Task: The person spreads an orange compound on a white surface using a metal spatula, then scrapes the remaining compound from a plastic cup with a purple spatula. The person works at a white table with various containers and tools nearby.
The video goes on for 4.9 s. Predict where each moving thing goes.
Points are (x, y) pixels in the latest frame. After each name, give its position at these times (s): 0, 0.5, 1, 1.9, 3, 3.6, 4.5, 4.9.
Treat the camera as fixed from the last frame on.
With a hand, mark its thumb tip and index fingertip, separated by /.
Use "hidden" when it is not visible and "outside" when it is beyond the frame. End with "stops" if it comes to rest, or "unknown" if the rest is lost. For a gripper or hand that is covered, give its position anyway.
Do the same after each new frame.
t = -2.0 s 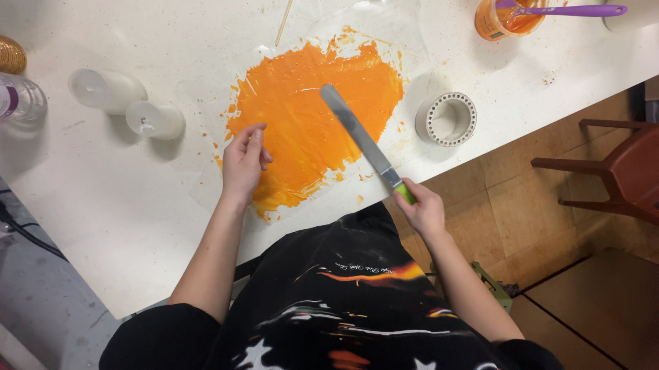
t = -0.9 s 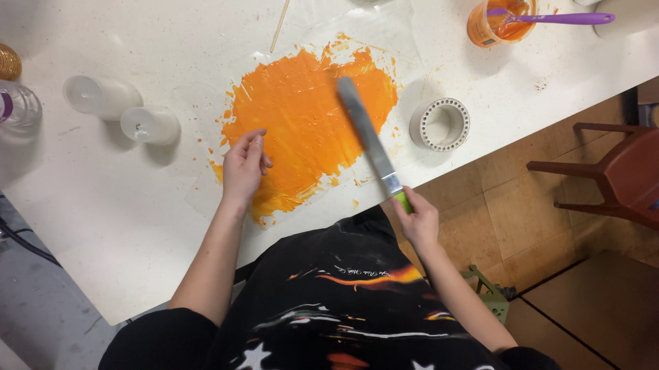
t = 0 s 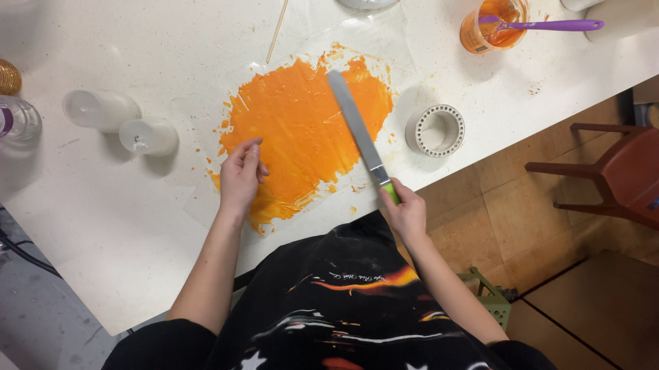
metal spatula with green handle: (364, 142) (370, 140) (460, 108) (457, 81) (537, 71) stops
clear plastic cup of orange compound: (493, 27) (493, 27) (493, 27) (493, 27) (453, 47) (378, 111) (391, 89) (375, 99)
purple silicone spatula: (542, 25) (542, 25) (542, 25) (542, 25) (522, 24) (509, 96) (444, 134) (454, 120)
left hand: (257, 141)/(265, 134) (263, 137)/(272, 131) (274, 137)/(281, 130) (303, 199)/(297, 192) (403, 97)/(353, 78) (352, 131)/(301, 107) (376, 119)/(325, 77) (343, 119)/(301, 98)
right hand: (377, 183)/(386, 169) (385, 182)/(395, 168) (453, 160)/(464, 147) (437, 112)/(439, 94) (449, 63)/(450, 53) (462, 82)/(453, 80) (449, 131)/(437, 125) (469, 118)/(456, 117)

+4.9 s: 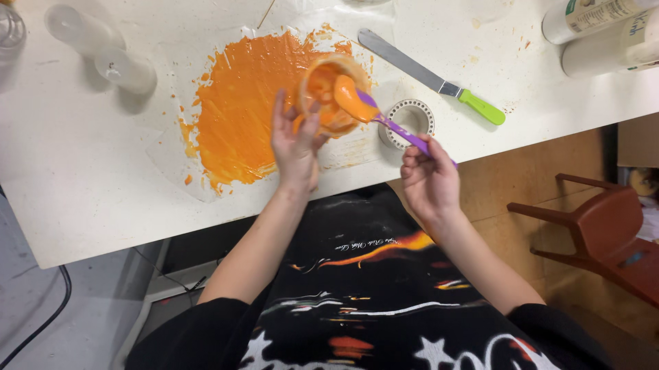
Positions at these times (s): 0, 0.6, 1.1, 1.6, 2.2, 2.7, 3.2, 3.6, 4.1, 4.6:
clear plastic cup of orange compound: (333, 98) (280, 117) (298, 114) (309, 104) (333, 92) (342, 98) (352, 93) (352, 84) (345, 113) (342, 99)
purple silicone spatula: (402, 132) (411, 152) (412, 158) (418, 157) (401, 135) (411, 109) (432, 68) (428, 31) (402, 60) (428, 83)
left hand: (315, 119)/(283, 94) (265, 137)/(237, 119) (289, 127)/(255, 101) (298, 111)/(266, 83) (334, 110)/(304, 69) (340, 128)/(320, 86) (334, 113)/(325, 66) (324, 76)/(331, 62) (330, 92)/(330, 68) (323, 111)/(314, 52)
right hand: (434, 142)/(423, 139) (434, 168)/(428, 161) (432, 172)/(427, 165) (437, 170)/(432, 164) (420, 134)/(412, 131) (430, 106)/(422, 102) (443, 56)/(435, 57) (437, 21)/(430, 23) (410, 56)/(403, 57) (429, 102)/(424, 94)

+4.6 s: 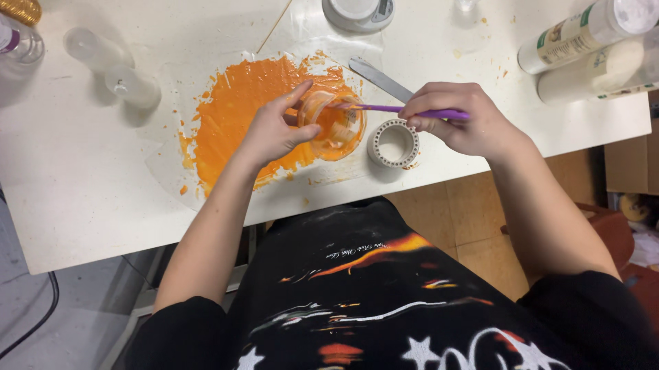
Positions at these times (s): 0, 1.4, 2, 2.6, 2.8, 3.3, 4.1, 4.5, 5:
clear plastic cup of orange compound: (331, 121) (336, 111) (324, 109) (324, 101) (340, 117) (352, 106) (304, 109) (300, 95) (299, 74)
purple silicone spatula: (396, 109) (396, 157) (395, 151) (391, 171) (400, 138) (405, 151) (415, 143) (409, 120) (364, 84)
left hand: (317, 132)/(310, 80) (325, 140)/(326, 88) (321, 127)/(297, 86) (314, 115)/(288, 76) (328, 128)/(314, 77) (341, 125)/(333, 63) (293, 117)/(268, 93) (291, 106)/(264, 77) (296, 98)/(262, 68)
right hand: (409, 126)/(404, 119) (411, 172)/(405, 163) (406, 173)/(402, 164) (403, 200)/(401, 190) (411, 160)/(407, 152) (433, 149)/(419, 147) (441, 151)/(432, 146) (444, 118)/(429, 118) (387, 80)/(376, 82)

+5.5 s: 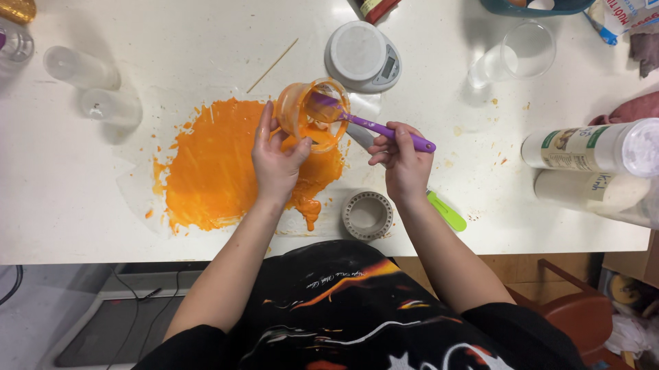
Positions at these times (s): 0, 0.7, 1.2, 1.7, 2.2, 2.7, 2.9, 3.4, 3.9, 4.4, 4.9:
clear plastic cup of orange compound: (314, 115) (323, 118) (318, 114) (308, 78) (317, 81) (323, 113) (325, 117) (331, 93) (329, 78) (321, 74) (319, 65)
purple silicone spatula: (373, 125) (366, 117) (392, 114) (388, 126) (392, 124) (373, 113) (373, 114) (388, 119) (375, 127) (382, 125) (387, 92)
left hand: (310, 141)/(271, 104) (308, 145)/(290, 100) (300, 139)/(276, 88) (298, 103)/(267, 60) (310, 113)/(286, 52) (314, 107)/(316, 71) (315, 110)/(319, 69) (323, 113)/(330, 46) (319, 109)/(330, 30) (312, 110)/(319, 34) (310, 89)/(291, 12)
right hand: (403, 128)/(390, 125) (391, 113)/(380, 113) (432, 106)/(421, 108) (407, 153)/(400, 144) (405, 155)/(402, 142) (391, 136)/(374, 125) (390, 129)/(379, 119) (400, 140)/(390, 128) (388, 154)/(375, 140) (394, 151)/(381, 133) (398, 109)/(393, 101)

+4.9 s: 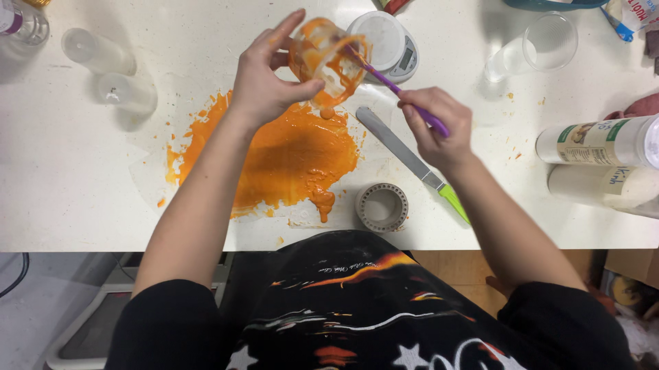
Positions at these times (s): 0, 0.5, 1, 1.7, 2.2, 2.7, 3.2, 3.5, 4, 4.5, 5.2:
clear plastic cup of orange compound: (328, 62) (336, 78) (318, 77) (283, 82) (286, 86) (309, 86) (309, 72) (315, 58) (302, 53) (283, 76) (317, 109)
purple silicone spatula: (394, 88) (375, 140) (370, 125) (375, 131) (383, 131) (348, 144) (377, 128) (379, 122) (382, 132) (378, 135) (390, 129)
left hand: (319, 85)/(303, 8) (333, 101)/(305, 47) (317, 103)/(276, 51) (292, 95)/(241, 61) (293, 99)/(248, 67) (296, 96)/(271, 80) (306, 92)/(272, 47) (316, 86)/(278, 32) (310, 82)/(269, 22) (291, 85)/(242, 46) (289, 111)/(298, 94)
right hand: (405, 106)/(400, 98) (396, 151)/(385, 141) (410, 147)/(397, 141) (387, 147)/(382, 140) (397, 149)/(392, 141) (361, 173)/(357, 160) (398, 157)/(395, 147) (407, 138)/(398, 127) (404, 147)/(396, 141) (393, 154)/(389, 149) (415, 128)/(404, 127)

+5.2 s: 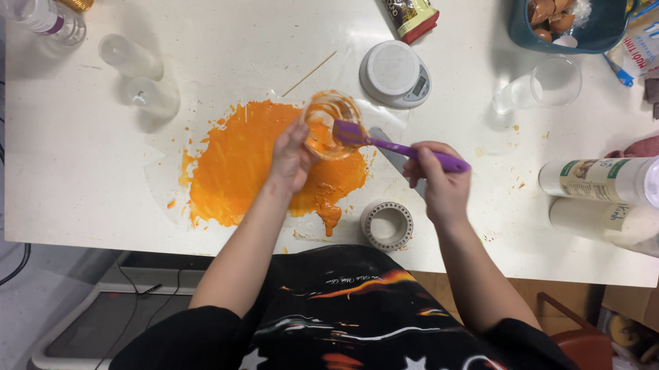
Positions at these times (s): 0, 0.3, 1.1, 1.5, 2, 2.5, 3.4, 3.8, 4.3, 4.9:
clear plastic cup of orange compound: (332, 124) (334, 140) (343, 157) (339, 163) (340, 181) (328, 154) (273, 151) (288, 145) (305, 139) (313, 138)
purple silicone spatula: (402, 149) (388, 154) (391, 169) (410, 175) (393, 193) (350, 207) (395, 165) (397, 162) (397, 165) (403, 165)
left hand: (305, 124)/(314, 108) (290, 125)/(322, 118) (294, 116)/(349, 116) (300, 126)/(341, 120) (312, 134)/(350, 141) (274, 136)/(316, 116) (219, 144)/(256, 123) (236, 134)/(272, 118) (255, 120)/(292, 109) (267, 116)/(300, 111)
right hand: (426, 149)/(415, 148) (410, 157)/(400, 155) (411, 169)/(401, 168) (424, 185)/(415, 180) (412, 195)/(402, 193) (373, 218)/(362, 212) (406, 185)/(403, 177) (406, 184)/(402, 176) (404, 183)/(401, 177) (411, 183)/(409, 177)

